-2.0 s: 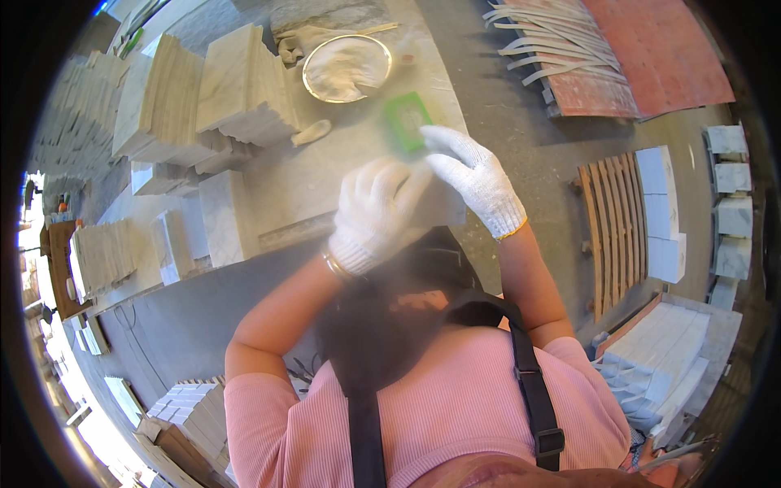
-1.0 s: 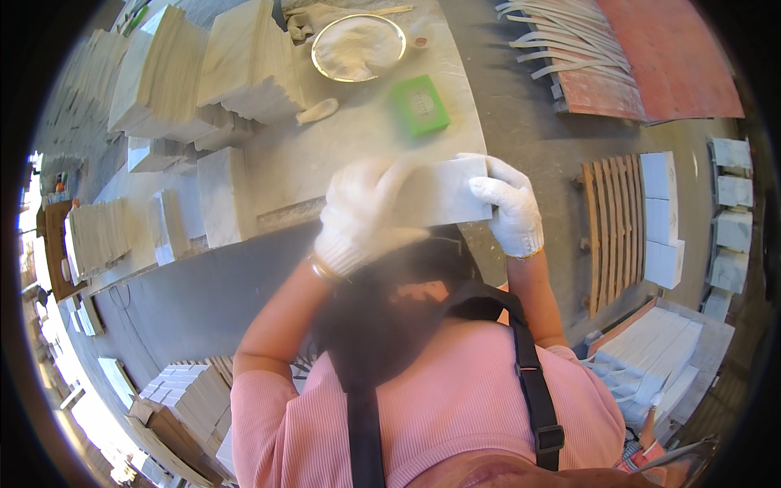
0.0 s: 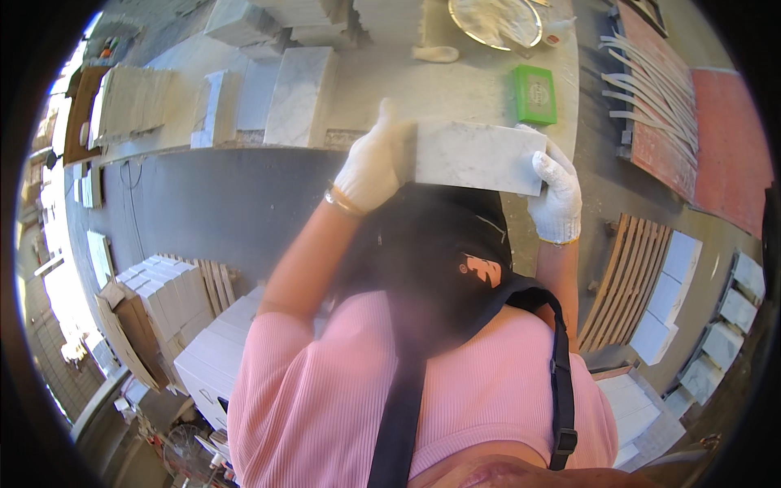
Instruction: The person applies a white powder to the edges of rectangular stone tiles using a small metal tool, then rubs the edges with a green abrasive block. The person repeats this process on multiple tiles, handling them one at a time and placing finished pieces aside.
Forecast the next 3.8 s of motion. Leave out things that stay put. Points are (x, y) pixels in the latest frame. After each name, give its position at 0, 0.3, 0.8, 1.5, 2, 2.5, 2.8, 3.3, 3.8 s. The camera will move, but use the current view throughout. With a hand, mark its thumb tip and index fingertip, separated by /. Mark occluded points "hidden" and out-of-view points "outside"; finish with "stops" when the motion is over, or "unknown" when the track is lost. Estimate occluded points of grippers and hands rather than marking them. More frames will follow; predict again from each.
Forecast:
white marble tile: (478, 156) (477, 151) (373, 136) (294, 93) stops
white marble tile: outside outside outside outside outside outside outside outside (470, 94)
left hand: (385, 100)/(429, 121) (392, 102)/(438, 116) (332, 148)/(349, 131) (283, 136)/(254, 123) (331, 129)/(276, 90) (384, 42)/outside (414, 1)/outside (402, 5)/outside (451, 156)/(404, 93)
right hand: (538, 157)/(519, 130) (536, 144)/(513, 120) (527, 116)/(490, 107) (522, 139)/(496, 127) (521, 148)/(501, 137) (514, 153)/(492, 144) (513, 161)/(491, 152) (497, 135)/(476, 127) (498, 104)/(480, 82)

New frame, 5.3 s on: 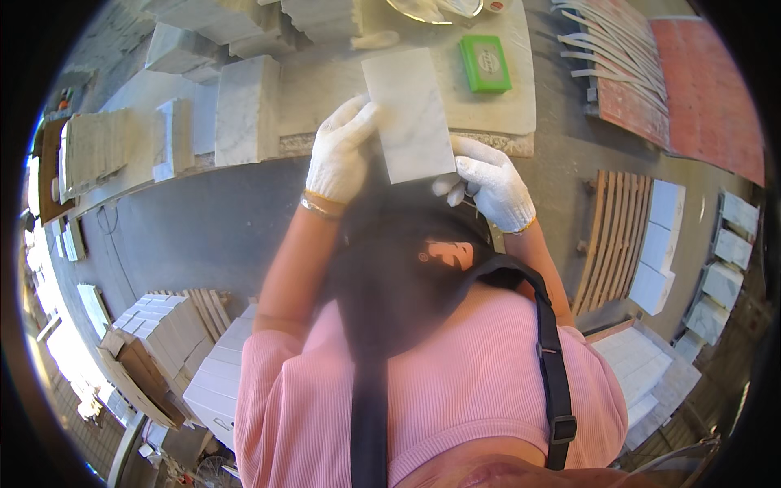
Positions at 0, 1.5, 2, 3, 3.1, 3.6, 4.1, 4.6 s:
white marble tile: (409, 115) (433, 126) (435, 147) (414, 149) (407, 148) (406, 57) (415, 55) (415, 56)
left hand: (371, 107)/(383, 94) (376, 114)/(388, 104) (367, 133)/(382, 130) (370, 142)/(350, 112) (386, 143)/(370, 94) (400, 62)/(391, 51) (409, 48)/(399, 45) (411, 47)/(400, 47)
right hand: (459, 159)/(433, 144) (488, 156)/(463, 137) (497, 134)/(471, 125) (457, 161)/(451, 131) (451, 152)/(443, 124) (475, 31)/(482, 15) (489, 16)/(486, 9) (486, 16)/(478, 12)

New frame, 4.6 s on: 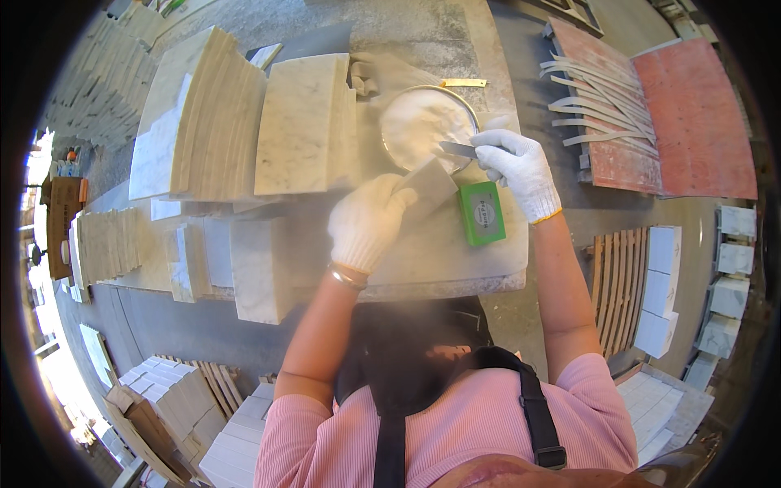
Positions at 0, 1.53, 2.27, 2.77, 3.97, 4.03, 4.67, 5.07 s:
small flat metal blade: (459, 150) (458, 141) (454, 141) (455, 140) (473, 158) stops
small white glue bottle: (495, 124) (495, 124) (495, 124) (495, 124) (495, 124) (500, 127) (491, 147) (484, 154)
right hand: (482, 149)/(474, 141) (483, 147)/(476, 136) (479, 148)/(471, 133) (481, 147)/(474, 133) (510, 135)/(516, 127) (503, 136)/(509, 125) (488, 164)/(484, 133) (484, 169)/(479, 149)

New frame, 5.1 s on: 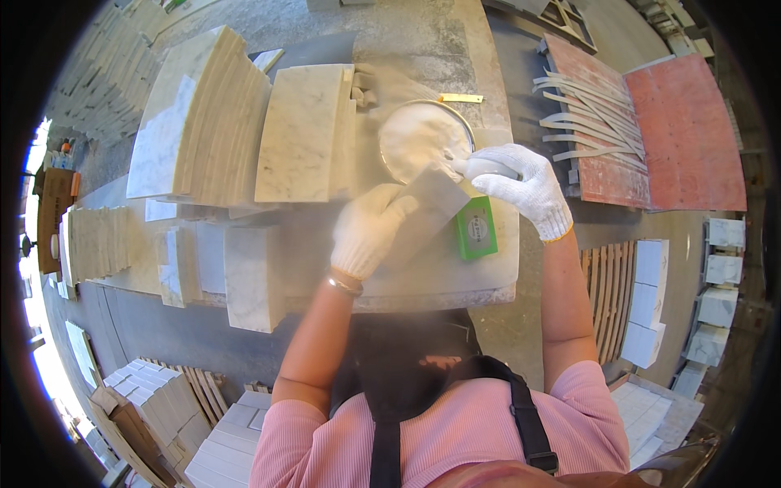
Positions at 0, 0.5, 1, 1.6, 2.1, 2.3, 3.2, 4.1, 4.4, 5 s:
small flat metal blade: (468, 172) (468, 172) (468, 172) (468, 172) (468, 172) (468, 172) (452, 151) (458, 151) (461, 147) (463, 155)
small white glue bottle: (481, 170) (481, 170) (482, 171) (516, 132) (492, 137) stops
right hand: (479, 184)/(475, 164) (478, 185)/(473, 165) (479, 185)/(473, 165) (510, 136)/(511, 120) (497, 146)/(502, 131) (500, 162)/(502, 151) (475, 152)/(468, 143) (486, 159)/(478, 148) (490, 155)/(484, 139) (495, 161)/(487, 149)

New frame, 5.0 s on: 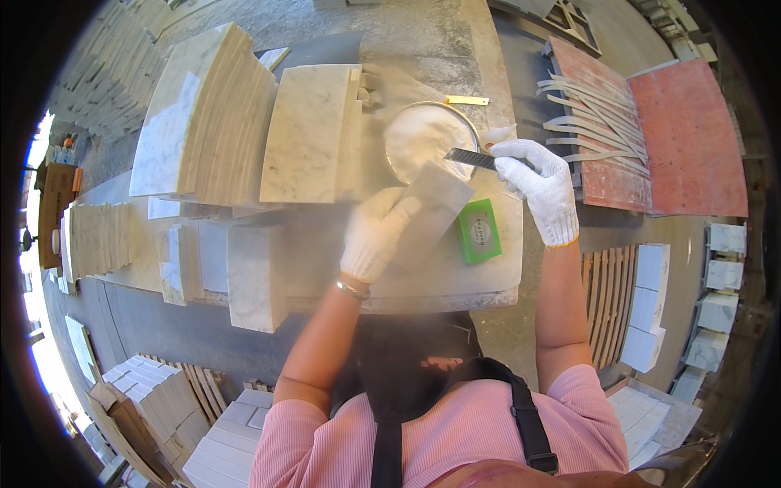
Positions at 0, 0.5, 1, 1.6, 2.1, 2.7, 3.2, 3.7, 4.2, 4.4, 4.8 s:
white marble tile: (426, 211) (425, 212) (429, 214) (430, 219) (431, 219) (431, 220) (430, 220) (431, 220) (431, 220) (431, 224) (430, 233)
small flat metal blade: (471, 159) (481, 168) (459, 167) (459, 167) (459, 167) (459, 167) (459, 167) (459, 167) (459, 167) (459, 167) (487, 179)
small white glue bottle: (498, 137) (498, 137) (512, 137) (487, 176) (485, 177) (484, 177) (486, 177) (526, 136) (499, 140) stops
left hand: (414, 202)/(409, 194) (413, 200)/(413, 197) (415, 201)/(414, 200) (420, 204)/(416, 202) (421, 206)/(416, 203) (420, 207)/(416, 205) (420, 209)/(415, 206) (419, 207)/(418, 203) (419, 203)/(420, 204) (416, 199)/(425, 206) (413, 211)/(420, 214)
right hand: (500, 164)/(492, 152) (501, 155)/(503, 148) (503, 144)/(502, 130) (484, 190)/(482, 162) (482, 189)/(481, 165) (481, 191)/(478, 169) (483, 190)/(479, 166) (522, 147)/(528, 126) (497, 148)/(500, 135) (519, 145)/(520, 135) (473, 170)/(473, 155)

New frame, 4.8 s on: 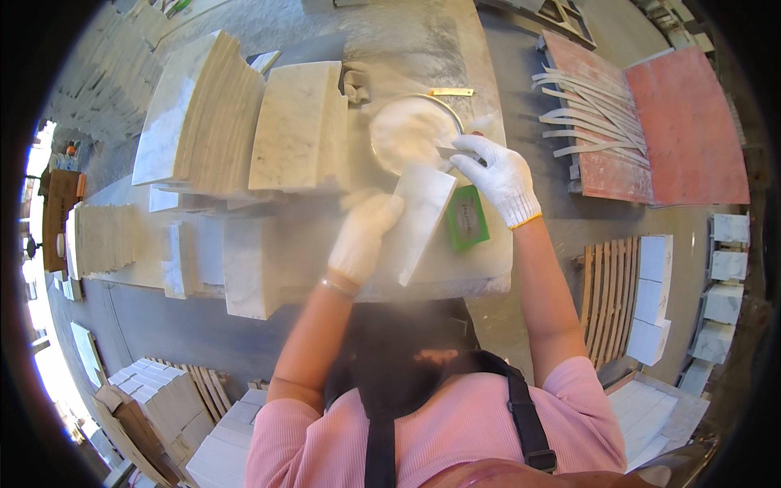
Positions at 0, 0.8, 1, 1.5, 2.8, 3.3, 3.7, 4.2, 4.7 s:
white marble tile: (417, 221) (393, 289) (390, 291) (469, 251) (479, 248) stops
small flat metal blade: (454, 154) (453, 250) (458, 258) (565, 291) (545, 297) (537, 299) (548, 299) (534, 296) (524, 313)
green rectangular block: (466, 218) (422, 210) (400, 204) (395, 201) stops
left hand: (399, 199)/(408, 203) (395, 274)/(388, 267) (391, 278)/(383, 272) (487, 245)/(477, 227) (497, 238)/(507, 216) (495, 231)/(506, 213) (493, 230)/(506, 212) (495, 232)/(507, 215) (489, 232)/(499, 210)
right hand: (458, 158)/(459, 144) (440, 216)/(437, 209) (438, 223)/(434, 214) (541, 271)/(540, 262) (515, 281)/(516, 266) (496, 283)/(501, 265) (516, 276)/(515, 260) (505, 279)/(505, 265) (494, 302)/(497, 284)

